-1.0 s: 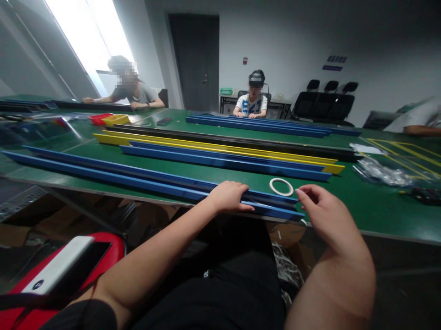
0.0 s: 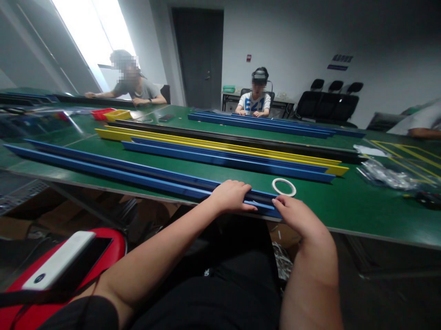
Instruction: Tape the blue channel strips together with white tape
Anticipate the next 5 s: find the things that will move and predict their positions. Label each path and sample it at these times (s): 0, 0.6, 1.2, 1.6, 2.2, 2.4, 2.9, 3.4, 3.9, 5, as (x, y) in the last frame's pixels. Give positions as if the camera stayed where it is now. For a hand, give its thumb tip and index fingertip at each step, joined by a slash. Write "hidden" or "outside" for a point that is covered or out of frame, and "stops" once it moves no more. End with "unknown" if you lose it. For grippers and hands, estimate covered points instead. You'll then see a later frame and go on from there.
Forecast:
white tape backing strip: (264, 205) (268, 197) (292, 192) (294, 247) hidden hidden hidden hidden hidden hidden
right hand: (272, 199)/(274, 208) (270, 200)/(276, 210) (297, 191)/(297, 195) (292, 192)/(293, 195) (283, 191)/(283, 193) (278, 188)/(276, 191) (266, 190)/(265, 191) stops

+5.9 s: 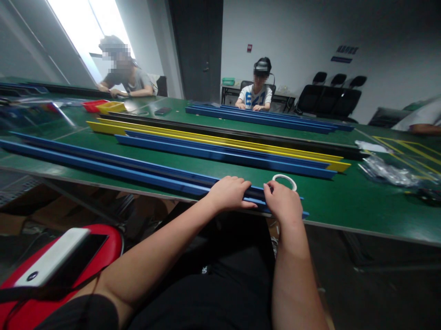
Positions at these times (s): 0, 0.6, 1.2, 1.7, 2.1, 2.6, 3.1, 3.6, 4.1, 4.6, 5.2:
white tape roll: (285, 182) (285, 182) (285, 182) (285, 182) (285, 182) (285, 182) (285, 182) (285, 182) (282, 182) (269, 184) (270, 183)

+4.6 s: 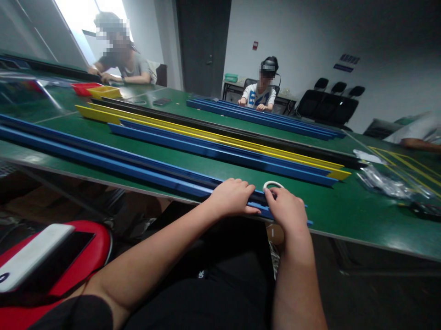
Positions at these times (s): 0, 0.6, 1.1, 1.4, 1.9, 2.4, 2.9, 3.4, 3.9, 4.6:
white tape roll: (274, 189) (275, 188) (267, 186) (264, 187) (266, 192) (269, 191) (269, 191) (266, 191) (268, 191) (270, 194)
right hand: (266, 189)/(267, 194) (266, 189)/(269, 196) (270, 189)/(271, 194) (272, 192)/(267, 191) (275, 192)/(269, 194) (276, 188)/(275, 197) (279, 188)/(276, 197) (275, 191)/(269, 193) (280, 188)/(277, 195) (266, 192)/(275, 198)

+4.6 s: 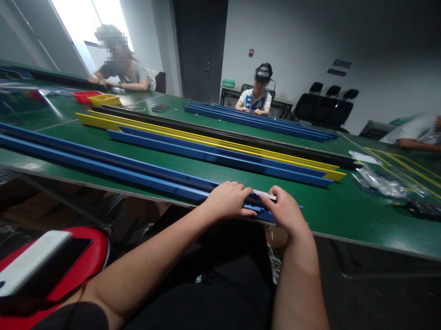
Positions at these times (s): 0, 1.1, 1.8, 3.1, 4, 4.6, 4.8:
white tape roll: (265, 195) (265, 195) (264, 194) (277, 181) (261, 185) stops
right hand: (261, 194)/(270, 200) (263, 195)/(269, 200) (265, 193)/(268, 199) (282, 184)/(278, 188) (267, 191)/(266, 192) (255, 202)/(258, 217) (255, 202)/(257, 217)

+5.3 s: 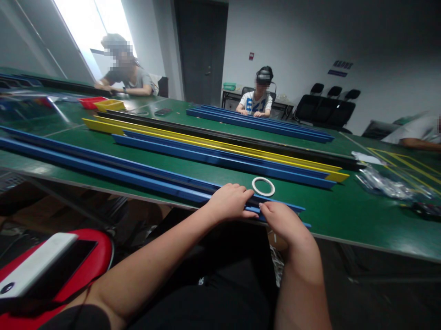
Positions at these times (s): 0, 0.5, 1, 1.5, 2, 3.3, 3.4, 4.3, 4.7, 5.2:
left hand: (257, 217)/(251, 197) (257, 218)/(251, 197) (257, 218)/(250, 197) (257, 218)/(251, 197) (257, 218)/(251, 198) (257, 217)/(250, 198) (257, 217)/(251, 197) (247, 217)/(242, 194) stops
right hand: (259, 203)/(261, 217) (259, 203)/(262, 218) (259, 203)/(261, 217) (261, 204)/(262, 216) (259, 202)/(261, 215) (257, 201)/(259, 215) (257, 200)/(258, 213) (270, 204)/(273, 221) (282, 205)/(287, 225) (282, 204)/(286, 223)

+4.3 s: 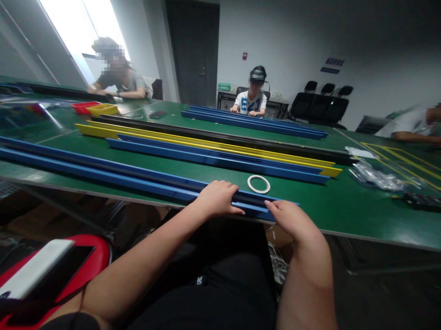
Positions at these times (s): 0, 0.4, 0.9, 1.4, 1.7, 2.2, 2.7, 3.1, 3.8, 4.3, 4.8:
long blue channel strips: (147, 181) (149, 183) (153, 183) (154, 184) (147, 177) (140, 177) (136, 179) stops
left hand: (243, 215)/(237, 192) (243, 215)/(236, 193) (242, 215)/(237, 192) (243, 214)/(238, 192) (220, 202)/(219, 181) (211, 204)/(214, 183) stops
right hand: (265, 201)/(269, 217) (277, 201)/(282, 220) (277, 201)/(282, 219) (276, 200)/(280, 217) (263, 194)/(267, 211) (266, 200)/(272, 216) (274, 207)/(273, 218) (272, 204)/(273, 217) (272, 204)/(277, 222) stops

